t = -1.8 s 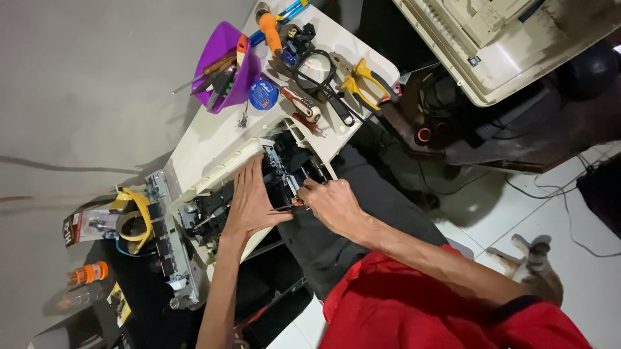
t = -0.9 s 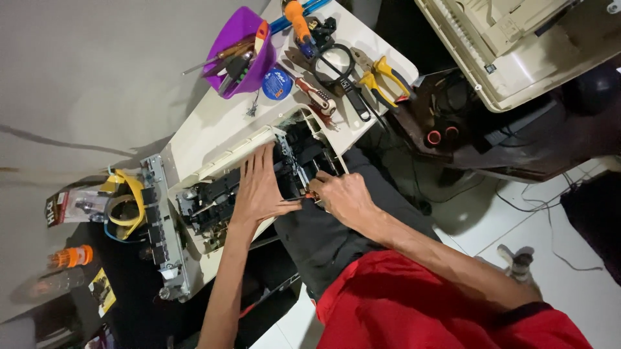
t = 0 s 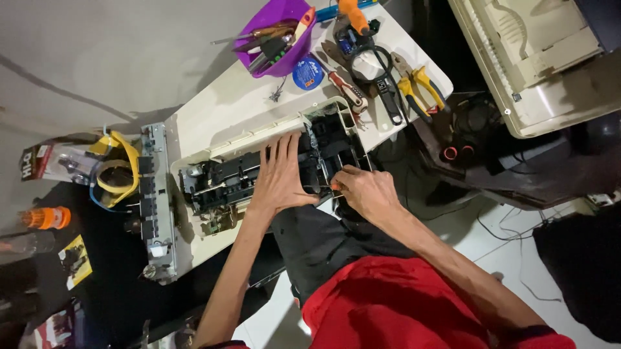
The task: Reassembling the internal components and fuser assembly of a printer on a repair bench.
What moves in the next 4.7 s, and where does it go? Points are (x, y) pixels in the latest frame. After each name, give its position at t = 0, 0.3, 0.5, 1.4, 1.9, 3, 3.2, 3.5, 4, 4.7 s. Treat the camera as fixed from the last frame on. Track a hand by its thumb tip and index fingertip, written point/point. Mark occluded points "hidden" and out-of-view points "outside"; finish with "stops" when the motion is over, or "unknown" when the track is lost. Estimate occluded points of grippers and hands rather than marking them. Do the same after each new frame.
small orange-handled screwdriver: (335, 186) (338, 174) (335, 160) (331, 159) hidden (328, 153) (314, 156) (309, 158) (312, 168) (287, 163)
left hand: (322, 203)/(301, 133) (322, 202)/(300, 132) (321, 201)/(300, 132) (322, 201)/(299, 132) (320, 199)/(302, 143) (318, 198)/(305, 151) (318, 198)/(303, 151) (318, 199)/(292, 133) (320, 199)/(292, 144) (315, 194)/(272, 190)
right hand: (343, 188)/(340, 185) (334, 183)/(340, 182) (322, 170)/(329, 157) (338, 159)/(336, 161) (332, 149)/(333, 156) (329, 158)/(332, 152) (319, 156)/(316, 153) (316, 152)/(313, 154) (300, 183)/(290, 160) (283, 203)/(273, 148)

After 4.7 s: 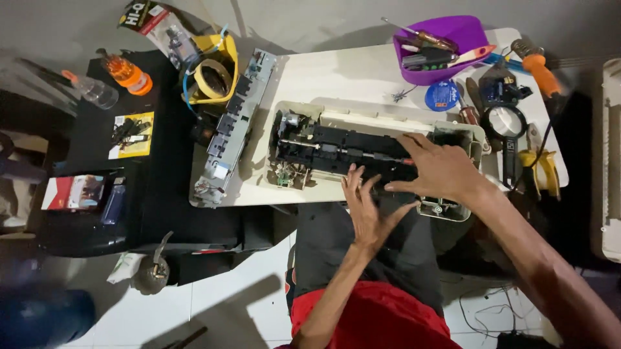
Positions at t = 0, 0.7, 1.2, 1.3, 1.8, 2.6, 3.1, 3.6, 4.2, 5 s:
open printer chassis with black roller assembly: (375, 158) (374, 156) (373, 155) (373, 154) (372, 154) (374, 155) (373, 154) (371, 154) (371, 153) (361, 142)
small orange-handled screwdriver: (407, 161) (390, 166) (388, 163) (389, 162) (392, 163) (395, 163) (393, 160) (383, 144) (360, 149) (363, 121)
left hand: (414, 202)/(380, 177) (390, 203)/(366, 185) (382, 198)/(365, 181) (383, 199)/(365, 181) (381, 196)/(364, 184) (380, 197)/(362, 190) (381, 197)/(365, 187) (369, 200)/(359, 180) (371, 199)/(354, 188) (355, 175)/(359, 163)
right hand: (384, 194)/(396, 140) (382, 210)/(386, 138) (388, 199)/(386, 136) (390, 195)/(385, 138) (387, 196)/(385, 138) (383, 198)/(386, 135) (388, 198)/(386, 138) (362, 177)/(381, 130) (364, 181)/(360, 130) (356, 161)/(372, 132)

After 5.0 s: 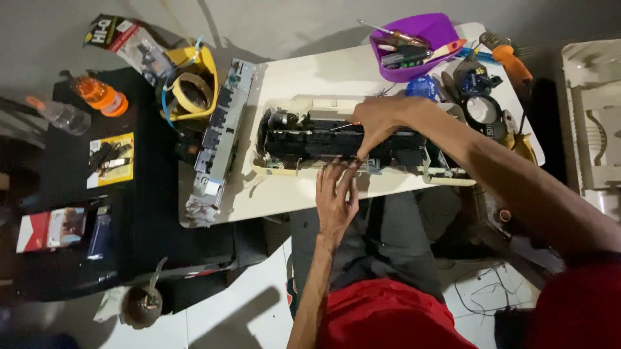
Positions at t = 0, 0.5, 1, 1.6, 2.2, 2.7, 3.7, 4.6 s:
open printer chassis with black roller assembly: (354, 143) (356, 137) (357, 137) (360, 136) (360, 138) (362, 143) (368, 155) (364, 158)
small orange-handled screwdriver: (353, 123) (357, 117) (358, 116) (359, 114) (359, 117) (356, 123) (354, 145) (438, 148)
left hand: (352, 177)/(355, 165) (351, 172)/(359, 156) (354, 170)/(358, 155) (373, 168)/(365, 156) (376, 168)/(362, 166) (377, 177)/(364, 170) (352, 196)/(355, 191) (361, 185)/(365, 131)
right hand: (351, 163)/(362, 133) (363, 153)/(363, 129) (359, 149)/(363, 130) (361, 150)/(368, 130) (360, 152)/(368, 132) (364, 164)/(357, 124) (359, 182)/(353, 138) (430, 159)/(431, 143)

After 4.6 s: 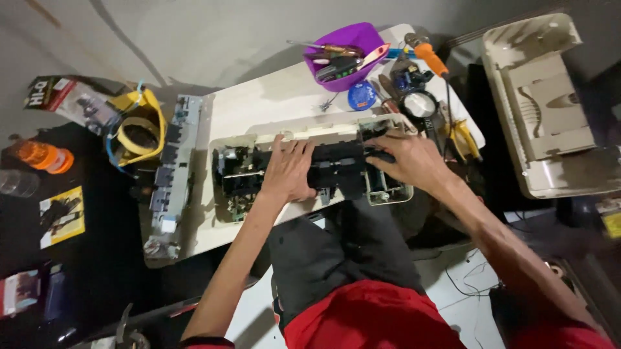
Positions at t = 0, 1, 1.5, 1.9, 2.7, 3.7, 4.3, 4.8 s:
small orange-handled screwdriver: (376, 149) (388, 162) (341, 173) (322, 167) (333, 170) (330, 163) (331, 155) (416, 101)
left hand: (316, 196)/(312, 144) (309, 188)/(310, 149) (296, 186)/(305, 155) (308, 189)/(304, 157) (278, 196)/(253, 157) (278, 193)/(249, 177) (276, 198)/(254, 174) (280, 198)/(251, 181)
right hand: (371, 161)/(370, 146) (361, 173)/(372, 147) (350, 207)/(331, 150) (335, 190)/(319, 145) (344, 186)/(318, 148) (339, 183)/(313, 142) (331, 188)/(317, 142) (397, 109)/(403, 103)

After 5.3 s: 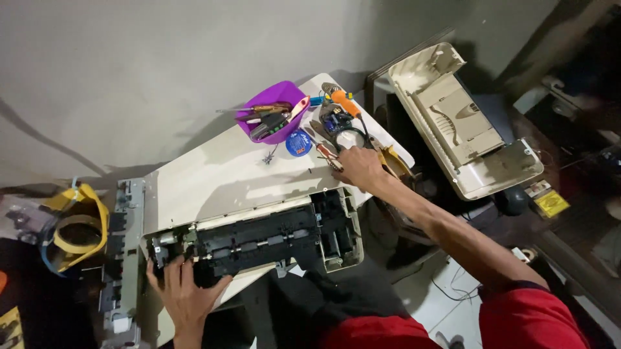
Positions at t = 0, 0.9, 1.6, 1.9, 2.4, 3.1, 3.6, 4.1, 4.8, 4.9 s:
open printer chassis with black roller assembly: (256, 244) (262, 242) (258, 243) (264, 253) (265, 247) (266, 226) stops
small orange-handled screwdriver: (338, 167) (323, 141) (327, 176) (335, 166) (325, 158) hidden hidden hidden hidden hidden
screwdriver with red and white patterned handle: (328, 155) (272, 112) stops
left hand: (231, 272)/(192, 263) (231, 271)/(195, 258) (232, 268)/(194, 260) (236, 277)/(199, 272) (239, 272)/(199, 259) (239, 257)/(207, 250) (245, 255)/(211, 241) (242, 257)/(212, 244) (232, 259)/(206, 246) (231, 259)/(208, 247)
right hand: (333, 174)/(350, 167) (291, 111)/(295, 103) (280, 147)/(280, 144) (330, 169)/(328, 171) (331, 162)/(334, 162) (289, 214)/(304, 197) (314, 250)/(281, 197) (317, 244)/(282, 200) (307, 258)/(273, 197) (308, 251)/(273, 195)

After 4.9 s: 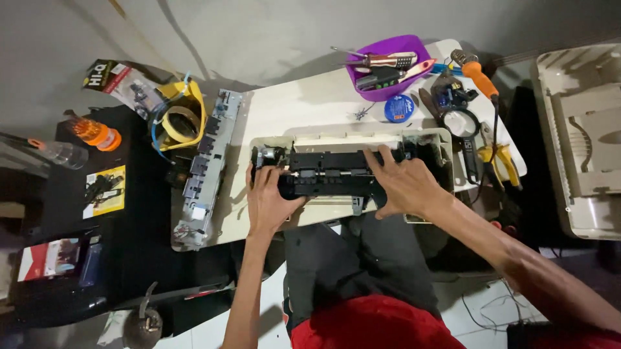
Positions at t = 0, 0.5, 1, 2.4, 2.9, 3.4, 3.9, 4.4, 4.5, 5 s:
left hand: (303, 195)/(287, 176) (308, 194)/(287, 173) (308, 193)/(287, 171) (256, 173)/(239, 161) (245, 180)/(246, 176) (245, 181)/(247, 176) (247, 181)/(246, 176) (254, 181)/(247, 178) (253, 183)/(246, 174) (288, 185)/(279, 185)
right hand: (377, 216)/(364, 150) (377, 215)/(364, 153) (377, 213)/(363, 155) (375, 216)/(366, 155) (382, 214)/(363, 155) (375, 219)/(363, 153) (374, 218)/(363, 156) (374, 220)/(365, 157) (376, 219)/(365, 156) (363, 220)/(356, 160)

